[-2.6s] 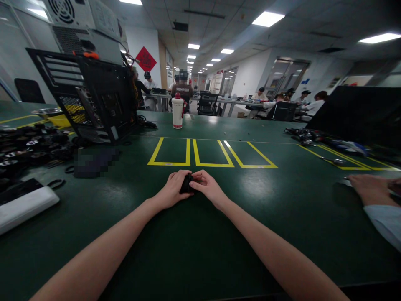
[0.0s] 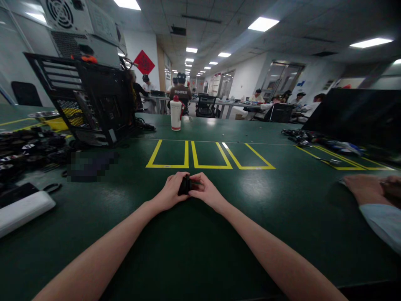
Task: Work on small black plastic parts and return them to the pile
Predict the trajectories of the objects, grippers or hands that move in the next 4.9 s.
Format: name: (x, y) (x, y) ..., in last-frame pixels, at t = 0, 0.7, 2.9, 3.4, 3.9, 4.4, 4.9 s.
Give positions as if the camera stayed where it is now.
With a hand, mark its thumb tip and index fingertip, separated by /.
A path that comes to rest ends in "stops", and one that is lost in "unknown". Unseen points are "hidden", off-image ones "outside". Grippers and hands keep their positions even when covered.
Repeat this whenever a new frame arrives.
small black plastic part: (185, 186) (185, 184) hidden hidden hidden (194, 171) (191, 181)
right hand: (190, 192)/(191, 180) (191, 190)/(191, 180) (263, 233)/(261, 223) (262, 237)/(259, 228) (237, 212)/(233, 206) (196, 171)/(196, 167) (197, 188)/(196, 176)

